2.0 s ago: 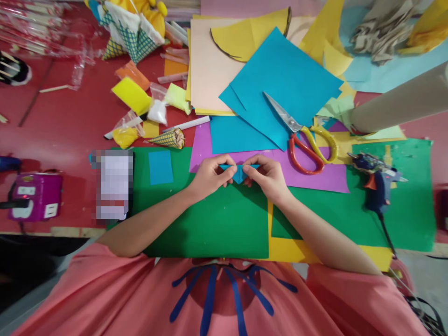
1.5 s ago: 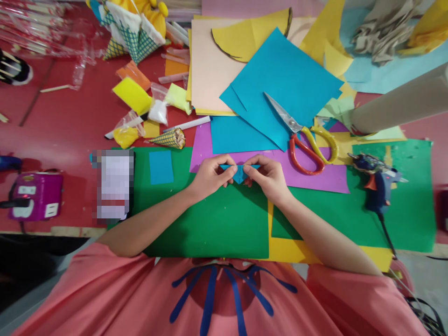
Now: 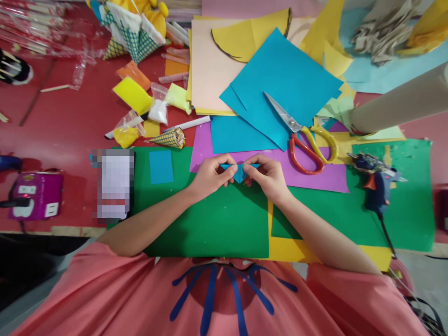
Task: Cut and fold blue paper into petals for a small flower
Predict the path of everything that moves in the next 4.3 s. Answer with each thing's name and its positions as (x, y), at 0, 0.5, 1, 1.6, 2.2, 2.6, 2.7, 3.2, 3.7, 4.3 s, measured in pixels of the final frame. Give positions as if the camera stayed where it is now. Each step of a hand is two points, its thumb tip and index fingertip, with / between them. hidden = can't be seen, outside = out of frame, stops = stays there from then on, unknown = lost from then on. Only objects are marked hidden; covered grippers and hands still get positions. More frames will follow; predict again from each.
small folded blue paper piece: (239, 174) (240, 165) (240, 161) (242, 160) (239, 168) (235, 156) (235, 158) (237, 163) stops
left hand: (242, 168)/(235, 172) (237, 161)/(234, 160) (240, 161)/(229, 168) (232, 155)/(230, 156) (239, 166)/(233, 157) (235, 163)/(229, 153) (234, 164)/(231, 158) (231, 166)/(232, 164) (239, 169)/(233, 171) (243, 170)/(233, 149)
right hand: (241, 168)/(243, 168) (245, 164)/(247, 161) (242, 166)/(244, 168) (246, 164)/(248, 168) (245, 168)/(246, 171) (254, 160)/(259, 152) (253, 162)/(257, 155) (251, 166)/(257, 158) (247, 170)/(242, 163) (247, 169)/(245, 161)

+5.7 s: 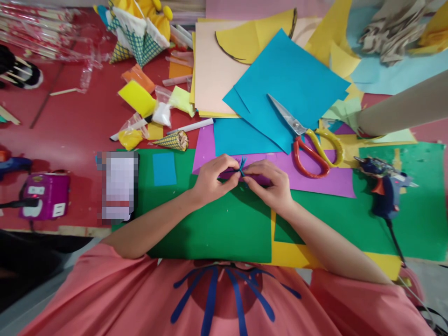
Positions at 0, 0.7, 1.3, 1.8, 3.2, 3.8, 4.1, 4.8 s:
small folded blue paper piece: (241, 170) (242, 169) (243, 172) (244, 176) (243, 179) (241, 182) (245, 178) (247, 177)
left hand: (239, 172)/(240, 172) (234, 166)/(234, 163) (239, 171)/(238, 168) (239, 174)/(242, 174) (243, 181)/(246, 180) (243, 173)/(242, 173) (243, 175)/(242, 175) (245, 176)/(237, 180)
right hand: (244, 180)/(242, 176) (256, 167)/(254, 153) (242, 181)/(249, 170) (250, 179)/(247, 173) (248, 183)/(246, 182) (248, 179)/(247, 177) (248, 178)/(246, 176) (247, 179)/(247, 180)

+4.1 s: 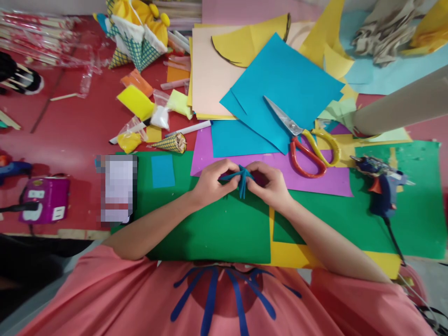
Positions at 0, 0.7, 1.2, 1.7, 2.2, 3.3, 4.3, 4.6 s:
small folded blue paper piece: (242, 178) (245, 178) (242, 177) (242, 180) (242, 173) (239, 168) (241, 162) (242, 162)
left hand: (240, 176)/(239, 176) (242, 177)/(235, 181) (239, 176)/(238, 175) (238, 177)/(239, 178) (240, 179)/(241, 178) (238, 172)/(239, 171) (230, 177)/(229, 146) (237, 178)/(238, 149)
right hand: (245, 179)/(243, 176) (244, 180)/(245, 181) (244, 181)/(246, 183) (245, 180)/(243, 180) (247, 181)/(244, 181) (251, 176)/(249, 171) (256, 167)/(253, 165) (255, 169)/(254, 163)

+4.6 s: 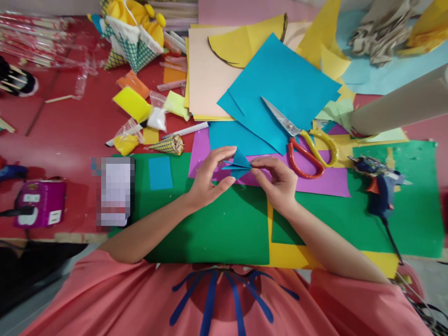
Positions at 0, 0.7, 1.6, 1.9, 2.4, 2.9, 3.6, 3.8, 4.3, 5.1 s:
small folded blue paper piece: (239, 164) (239, 172) (236, 175) (235, 179) (233, 178) (235, 178) (238, 177) stops
left hand: (235, 180)/(235, 151) (237, 175)/(229, 146) (235, 167)/(234, 164) (236, 168)/(233, 165) (239, 171)/(232, 155) (237, 171)/(232, 156) (236, 175)/(238, 170) (236, 174)/(237, 174) (239, 182)/(241, 178) (237, 179)/(238, 180)
right hand: (253, 171)/(252, 165) (252, 173)/(249, 170) (250, 173)/(241, 163) (242, 183)/(234, 178) (242, 184)/(237, 179) (244, 178)/(241, 171) (244, 175)/(242, 174) (243, 178)/(241, 176) (244, 182)/(241, 178) (243, 181)/(242, 181)

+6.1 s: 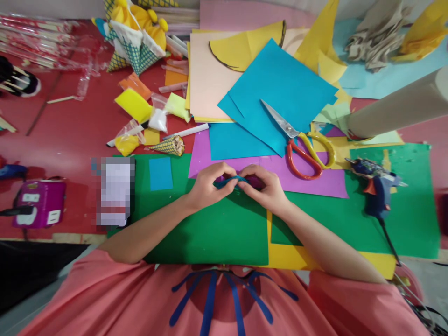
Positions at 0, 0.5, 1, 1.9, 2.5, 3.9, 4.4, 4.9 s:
small folded blue paper piece: (236, 180) (237, 185) (236, 188) (239, 182) (236, 180) (237, 176) (236, 181) (242, 171)
right hand: (240, 182)/(238, 180) (240, 181)/(240, 183) (241, 181)/(241, 184) (242, 179)/(243, 184) (241, 177)/(238, 174) (243, 176)/(243, 179) (242, 177)/(243, 187) (238, 181)/(238, 187)

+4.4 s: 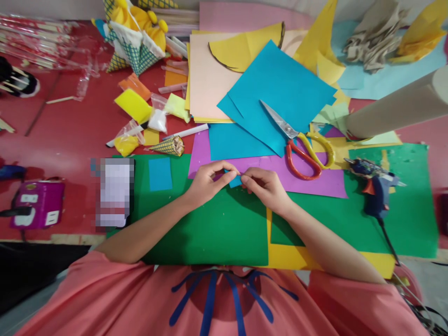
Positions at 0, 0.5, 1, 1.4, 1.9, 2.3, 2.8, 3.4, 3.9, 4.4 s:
small folded blue paper piece: (236, 181) (241, 172) (242, 172) (241, 172) (240, 170) (238, 173) (237, 175) (240, 174) (240, 170) (242, 167)
left hand: (238, 174)/(238, 172) (235, 173)/(233, 175) (235, 176)/(241, 170) (236, 174)/(241, 173) (236, 170)/(229, 184) (233, 174)/(229, 189) (234, 171)/(227, 181) (238, 176)/(233, 183) (237, 175)/(228, 185) (233, 172)/(229, 182)
right hand: (241, 177)/(243, 188) (238, 181)/(238, 188) (245, 174)/(248, 169) (248, 174)/(250, 169) (248, 172)/(253, 174) (246, 175)/(250, 178) (243, 176)/(246, 178) (242, 176)/(244, 174) (249, 168)/(247, 172) (252, 165)/(251, 171)

